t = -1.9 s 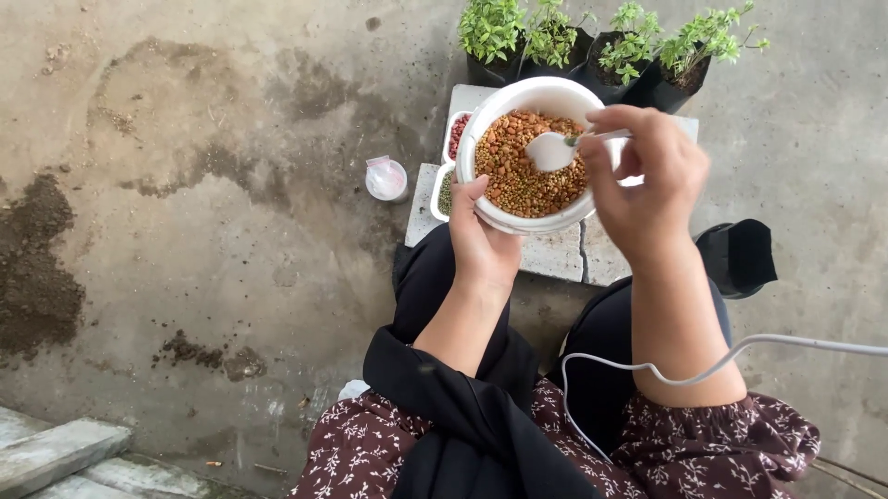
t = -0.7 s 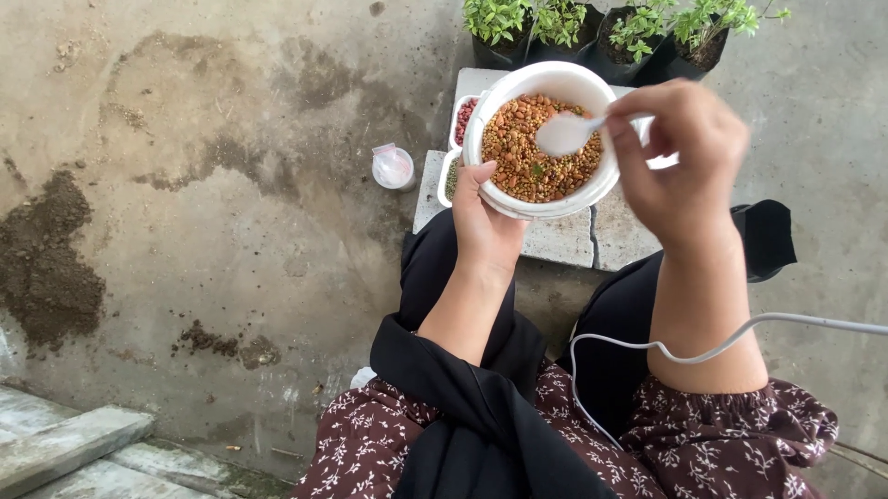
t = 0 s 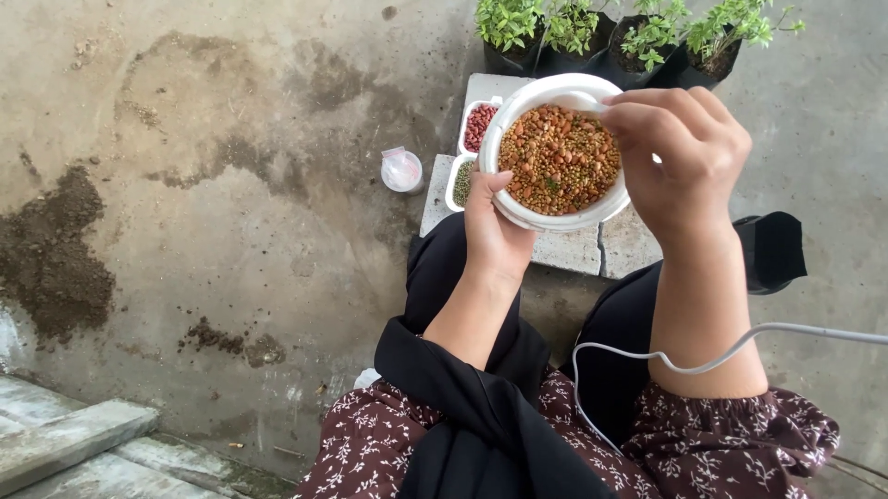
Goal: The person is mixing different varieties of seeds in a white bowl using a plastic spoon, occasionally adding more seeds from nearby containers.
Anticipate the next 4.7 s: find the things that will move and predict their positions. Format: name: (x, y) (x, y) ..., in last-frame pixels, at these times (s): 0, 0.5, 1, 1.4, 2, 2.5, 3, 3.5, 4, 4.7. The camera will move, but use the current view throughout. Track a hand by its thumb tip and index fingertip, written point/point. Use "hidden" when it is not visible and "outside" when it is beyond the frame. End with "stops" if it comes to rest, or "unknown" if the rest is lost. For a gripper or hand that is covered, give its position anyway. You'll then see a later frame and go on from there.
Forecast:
white plastic spoon: (594, 104) (602, 101) (581, 122) (614, 115) (597, 123) (620, 116) (616, 118) (613, 122) (619, 122) (630, 133)
right hand: (616, 100)/(609, 120) (625, 93)/(623, 117) (626, 105)/(618, 116) (670, 100)/(667, 107) (637, 91)/(641, 91) (664, 83)/(664, 89) (658, 84)/(661, 78) (653, 87)/(654, 89) (663, 88)/(665, 86) (678, 90)/(671, 86)

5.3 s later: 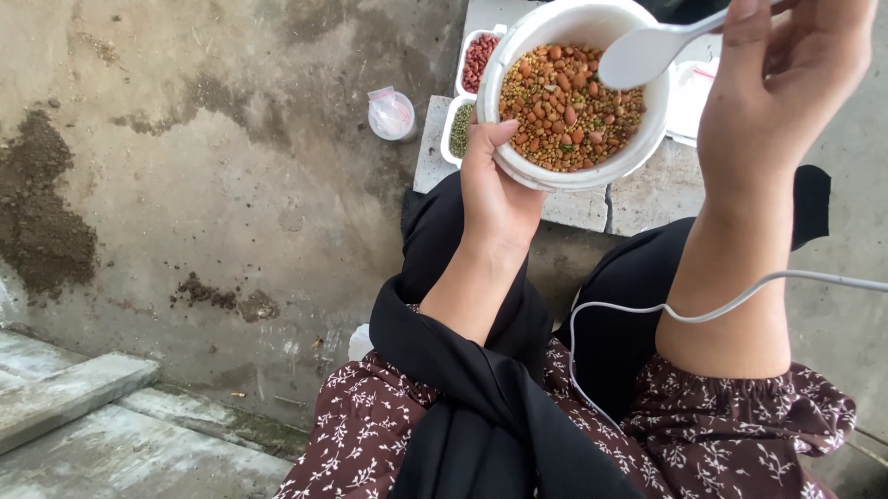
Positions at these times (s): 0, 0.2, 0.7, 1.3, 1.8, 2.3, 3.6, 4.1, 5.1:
white plastic bowl of mixed seeds: (573, 94) (574, 96) (571, 97) (563, 94) (558, 90) (561, 91) (498, 83) (487, 76) (537, 87)
white plastic spoon: (674, 39) (652, 33) (628, 43) (636, 58) (622, 67) (645, 51) hidden (612, 79) (574, 111)
left hand: (513, 128)/(510, 93) (512, 129)/(502, 98) (511, 129)/(503, 87) (504, 122)/(504, 82) (505, 124)/(495, 80) (502, 124)/(490, 87) (442, 117)/(443, 72) (428, 113)/(429, 64) (479, 120)/(486, 81)
right hand: outside outside outside (694, 0)/outside (674, 19)/(680, 16) (701, 2)/outside (691, 37)/(693, 26) (641, 72)/(637, 71) (624, 79)/(625, 81)

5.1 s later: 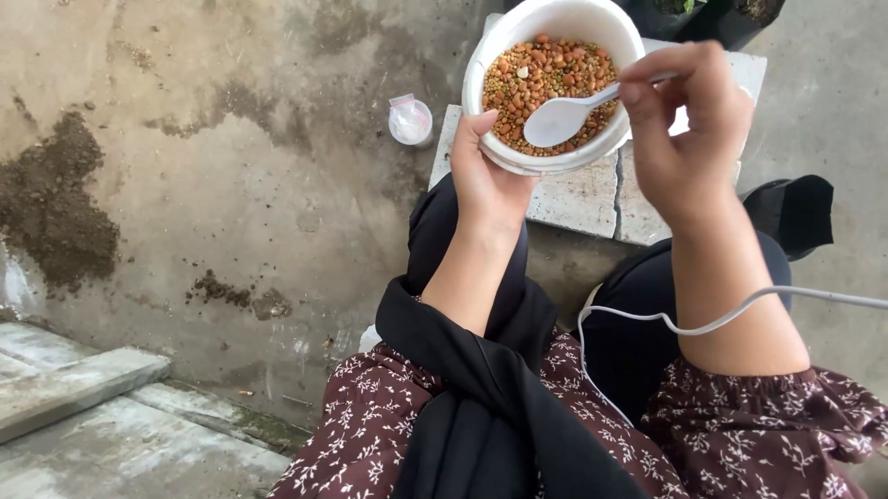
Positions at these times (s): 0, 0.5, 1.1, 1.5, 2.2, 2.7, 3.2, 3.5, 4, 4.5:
white plastic bowl of mixed seeds: (554, 85) (563, 86) (568, 87) (573, 90) (573, 93) (574, 94) (571, 91) (572, 94) stops
white plastic spoon: (588, 104) (605, 64) (627, 89) (641, 45) (619, 42) (616, 62) (645, 64) (646, 46) (623, 52) (624, 54)
left hand: (496, 115)/(504, 80) (506, 119)/(508, 79) (508, 119)/(512, 77) (513, 122)/(513, 81) stops
right hand: (637, 73)/(638, 75) (659, 61)/(640, 69) (687, 60)/(686, 62) (683, 33)/(676, 41) (642, 49)/(624, 64) (643, 49)/(634, 53) (677, 56)/(666, 64) (690, 29)/(674, 33) (663, 27)/(646, 35) (672, 17)/(650, 27)

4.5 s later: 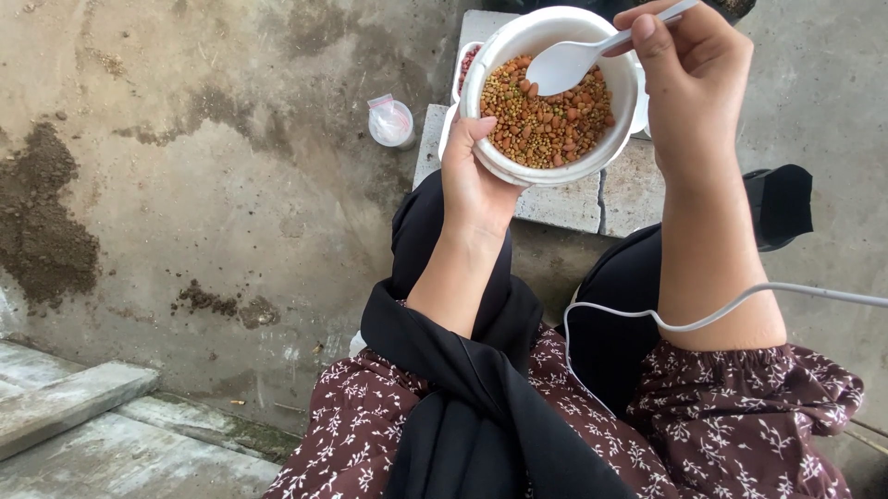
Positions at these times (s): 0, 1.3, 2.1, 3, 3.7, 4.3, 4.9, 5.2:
white plastic bowl of mixed seeds: (549, 96) (472, 67) (510, 62) (547, 80) (535, 78) (532, 79) stops
white plastic spoon: (595, 51) (606, 46) hidden (572, 57) (665, 30) (618, 40) (561, 61) (572, 57)
left hand: (491, 122)/(492, 78) (415, 104)/(419, 61) (465, 92)/(460, 59) (495, 108)/(490, 81) (484, 113)/(470, 72) (480, 112)/(465, 78) stops
right hand: (640, 14)/(619, 24) (648, 41)/(638, 43) (665, 1)/(649, 9) (594, 40)/(583, 54) outside outside/(648, 11) (592, 16)/(580, 34) (612, 1)/(594, 17)

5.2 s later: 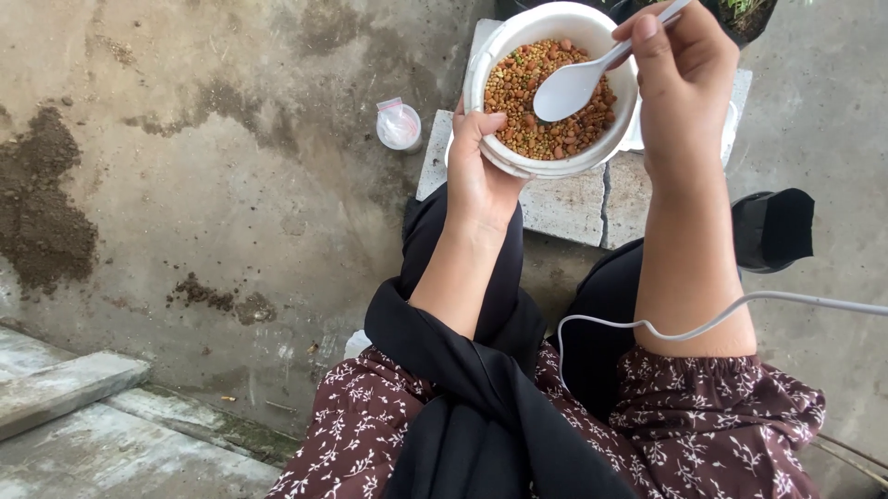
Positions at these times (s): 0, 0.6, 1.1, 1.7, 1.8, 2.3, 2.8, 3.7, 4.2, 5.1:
white plastic bowl of mixed seeds: (551, 90) (549, 91) (580, 67) (624, 35) (613, 36) (605, 31) (601, 32) (610, 32) (573, 20) outside
white plastic spoon: (598, 69) (573, 78) (663, 47) (696, 36) (666, 34) (626, 38) (621, 39) (622, 45) (720, 16) (588, 111)
left hand: (501, 119)/(484, 79) (502, 118)/(486, 85) (526, 90)/(521, 60) (562, 47)/(568, 24) (554, 48)/(561, 25) (547, 44)/(537, 26) (543, 41)/(536, 32) (552, 38)/(552, 35) (518, 34)/(524, 18) (482, 20)/(497, 3)
right hand: (642, 17)/(622, 31) (609, 36)/(594, 50) (730, 2)/(700, 22) outside/(738, 12) outside/(710, 6) (680, 9)/(659, 17) (679, 7)/(657, 17) (679, 16)/(657, 19) outside/(755, 6) (605, 111)/(594, 110)

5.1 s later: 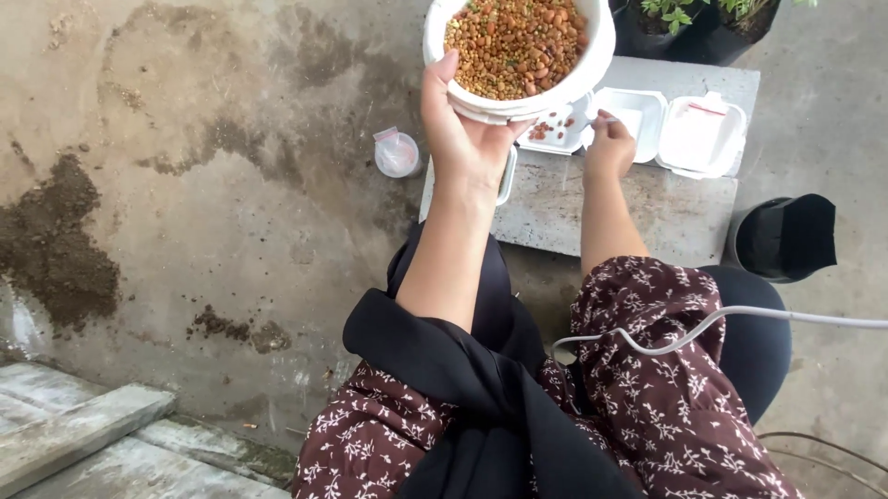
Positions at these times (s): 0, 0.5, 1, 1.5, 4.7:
white plastic bowl of mixed seeds: (518, 33) (517, 49) (567, 61) (581, 69) (588, 92)
white plastic spoon: (586, 122) (600, 108) (637, 69) (643, 43) hidden
left hand: (455, 62)/(474, 37) (462, 78)/(477, 44) (504, 84)/(518, 53) (518, 85)/(538, 61) (532, 97)/(529, 91)
right hand: (603, 121)/(592, 121) outside/(706, 1) (699, 36)/(674, 46) (688, 17)/(670, 29) unknown

